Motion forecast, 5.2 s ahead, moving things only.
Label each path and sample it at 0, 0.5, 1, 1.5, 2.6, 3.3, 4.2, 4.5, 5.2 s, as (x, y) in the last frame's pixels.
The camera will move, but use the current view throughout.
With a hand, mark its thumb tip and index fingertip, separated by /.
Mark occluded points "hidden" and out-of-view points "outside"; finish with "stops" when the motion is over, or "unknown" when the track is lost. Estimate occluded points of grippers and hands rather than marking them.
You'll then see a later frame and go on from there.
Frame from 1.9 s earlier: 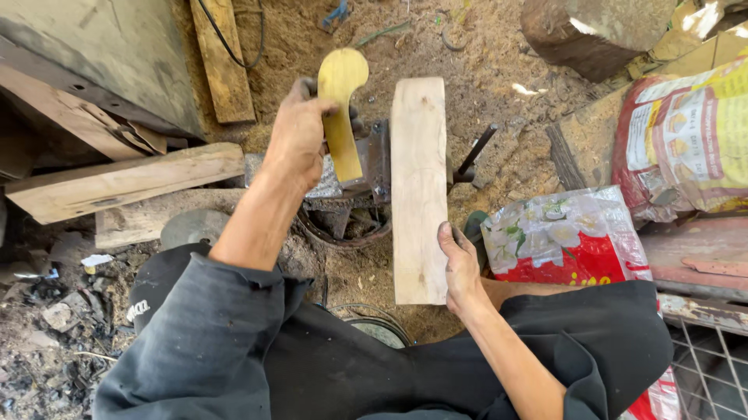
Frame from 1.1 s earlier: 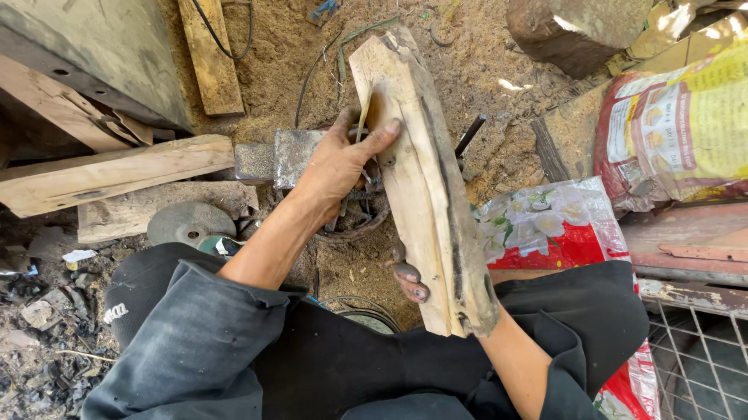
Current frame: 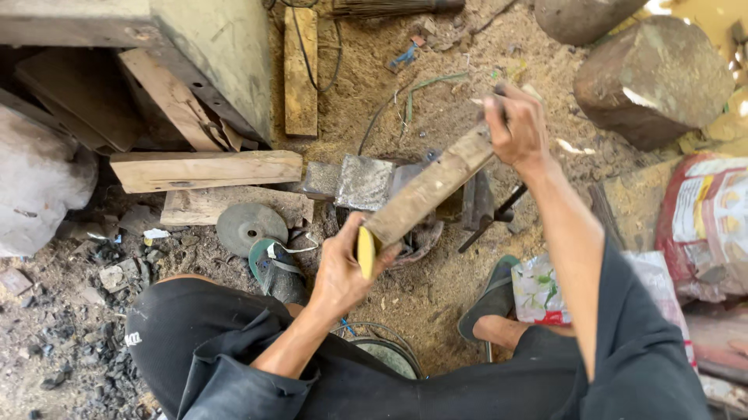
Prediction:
pale wooden block: (438, 181) (438, 187) (455, 187) (456, 177) (455, 183) (471, 180) (464, 175) stops
yellow handle-shaped template: (366, 252) (393, 290) (409, 296) (401, 288) (398, 239) (447, 219) (437, 227) stops
short pencil: hidden hidden hidden (471, 186) hidden hidden (470, 240) stops
left hand: (395, 254)/(378, 234) (389, 278)/(395, 251) (402, 282)/(412, 262) (412, 281)/(402, 250) (391, 229)/(391, 212) (433, 249)/(445, 237) (431, 231)/(418, 204) (431, 231)/(419, 203) (431, 230)/(424, 202)
right hand: (488, 104)/(488, 125) (492, 135)/(493, 127) (480, 181)/(470, 175) (457, 181)/(463, 172) (466, 233)/(452, 225) (463, 259)/(468, 241) (435, 273)/(457, 244) stops

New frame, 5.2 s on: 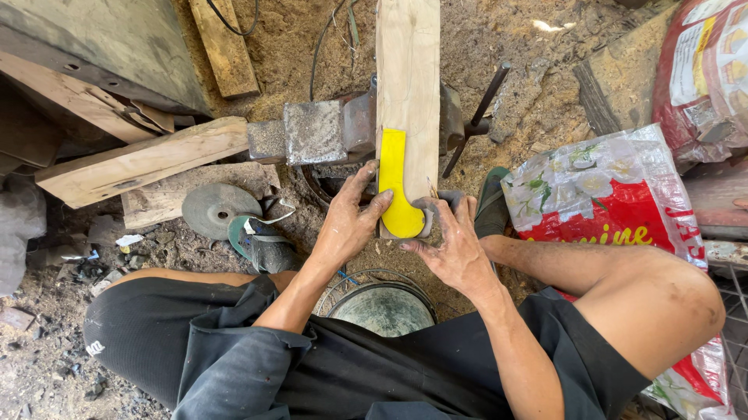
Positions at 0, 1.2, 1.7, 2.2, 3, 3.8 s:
pale wooden block: (408, 112) (403, 113) (359, 106) (357, 112) (394, 114) (392, 113)
yellow handle-shaped template: (395, 187) (375, 187) hidden hidden (405, 184) (404, 184)
short pencil: (434, 194) hidden (395, 201) (394, 204) hidden hidden
left hand: (388, 195)/(376, 162) (370, 186)/(354, 167) (341, 176)/(350, 170) (340, 177)/(361, 172) (395, 179)/(380, 166) (397, 184)/(388, 173)
right hand: (403, 247)/(418, 202) (427, 209)/(413, 205) (364, 237)/(382, 199) (354, 247)/(375, 193) (445, 205)/(434, 191) (447, 201)/(438, 187)

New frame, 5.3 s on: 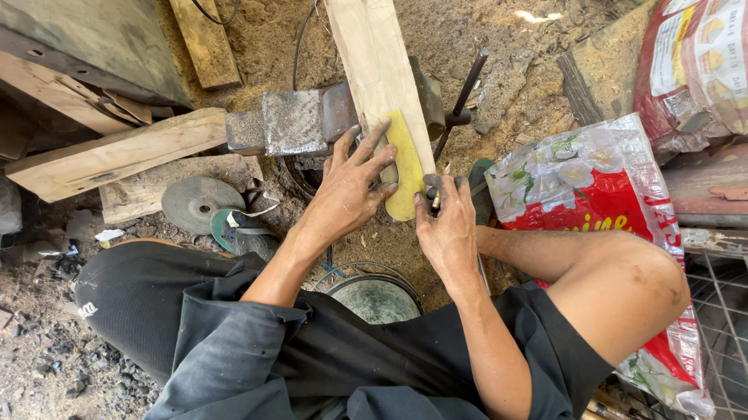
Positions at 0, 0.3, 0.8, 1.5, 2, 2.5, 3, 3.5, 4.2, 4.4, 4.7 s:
pale wooden block: (379, 93) (383, 97) (376, 91) (381, 99) (383, 102) (380, 102) (346, 92) (350, 72) (358, 94) (360, 110) (360, 127)
yellow handle-shaped template: (406, 167) (406, 165) (406, 164) (378, 109) (391, 94) (388, 95) (361, 87) (329, 76) (347, 88) (361, 98) (360, 109)
short pencil: (439, 192) (442, 191) (448, 170) (432, 116) (434, 121) (444, 146) (385, 154) (408, 159) (420, 150) (418, 152) (415, 154)
left hand: (395, 192)/(396, 154) (392, 189)/(397, 155) (393, 186)/(395, 152) (364, 103)/(367, 94) (374, 86)/(372, 58) (381, 89)/(336, 62) (329, 109)/(365, 110) (318, 83)/(319, 66) (341, 89)/(326, 80) (357, 100)/(335, 92) (361, 110)/(316, 93)
right hand: (417, 198)/(430, 178) (423, 197)/(430, 178) (396, 200)/(433, 170) (393, 169)/(410, 122) (394, 153)/(418, 112) (394, 151)/(423, 123) (312, 220)/(358, 161) (346, 202)/(392, 152) (366, 188)/(403, 142) (387, 184)/(403, 144) (384, 187)/(398, 153)

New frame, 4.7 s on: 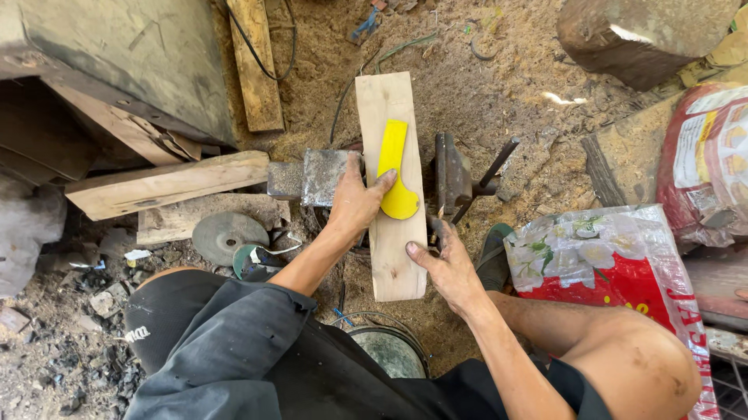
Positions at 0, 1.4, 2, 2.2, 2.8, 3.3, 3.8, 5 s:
yellow handle-shaped template: (393, 170) (405, 174) (406, 173) (408, 174) (407, 173) (435, 172) (420, 163) hidden
short pencil: (439, 218) (445, 188) (449, 194) (451, 194) (449, 184) (472, 179) hidden (459, 165)
left hand: (394, 173)/(355, 151) (395, 179)/(363, 153) (396, 179)/(363, 153) (398, 180)/(368, 155) (397, 179)/(366, 155) (386, 168)/(360, 151) (392, 158)/(355, 152) (376, 156)/(412, 163)
right hand: (407, 245)/(423, 214) (403, 224)/(428, 196) (403, 221)/(432, 198) (404, 220)/(433, 197) (393, 218)/(431, 188) (446, 191)/(455, 189) (437, 201)/(436, 206) (409, 221)/(433, 156)

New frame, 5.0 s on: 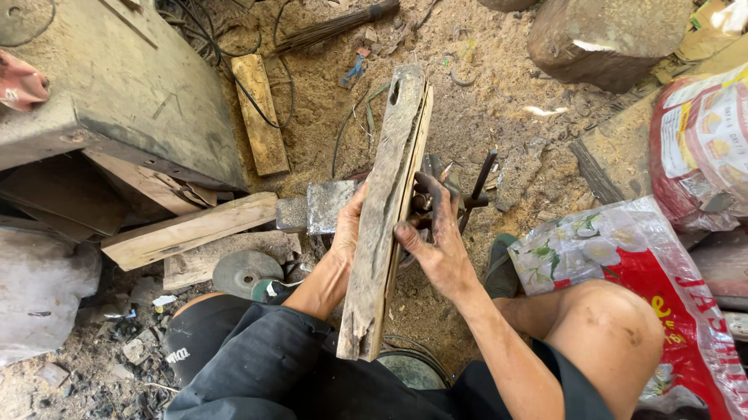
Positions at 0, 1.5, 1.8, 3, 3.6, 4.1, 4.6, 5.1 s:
pale wooden block: (385, 210) (381, 205) (381, 206) (386, 211) (381, 210) (381, 214) (401, 223) (402, 215)
short pencil: (441, 180) (425, 199) (422, 201) hidden hidden (437, 204) (436, 200) (436, 196)
left hand: (370, 181)/(404, 184) (385, 182)/(348, 176) (384, 180)/(349, 183) (385, 180)/(347, 189) (377, 178)/(359, 179) (362, 165)/(406, 184) (374, 175)/(414, 183) (375, 169)/(404, 176)
right hand: (400, 232)/(420, 175) (388, 237)/(414, 193) (384, 238)/(411, 198) (382, 232)/(410, 203) (393, 226)/(414, 198) (425, 206)/(420, 187) (422, 212)/(414, 193) (431, 203)/(421, 189)

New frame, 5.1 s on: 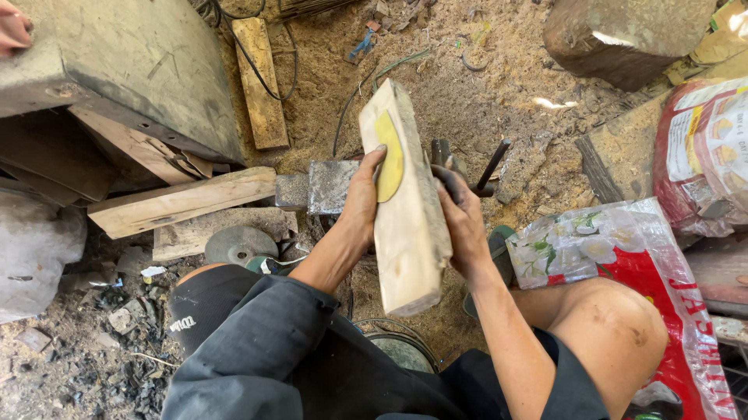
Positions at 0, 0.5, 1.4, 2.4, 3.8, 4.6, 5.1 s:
pale wooden block: (404, 196) (392, 187) (395, 190) stops
short pencil: (440, 179) (439, 176) (427, 176) (427, 177) (427, 168) hidden hidden
left hand: (381, 147)/(408, 158) (393, 158)/(367, 158) (393, 159)/(385, 168) (392, 159)/(389, 168) (395, 164)/(391, 164) (394, 165)/(390, 165) (392, 152)/(374, 159)
right hand: (437, 185)/(426, 171) (394, 212)/(426, 171) (388, 212)/(418, 178) (388, 214)/(417, 178) (383, 215)/(418, 169) (416, 189)/(427, 172) (442, 184)/(437, 177)

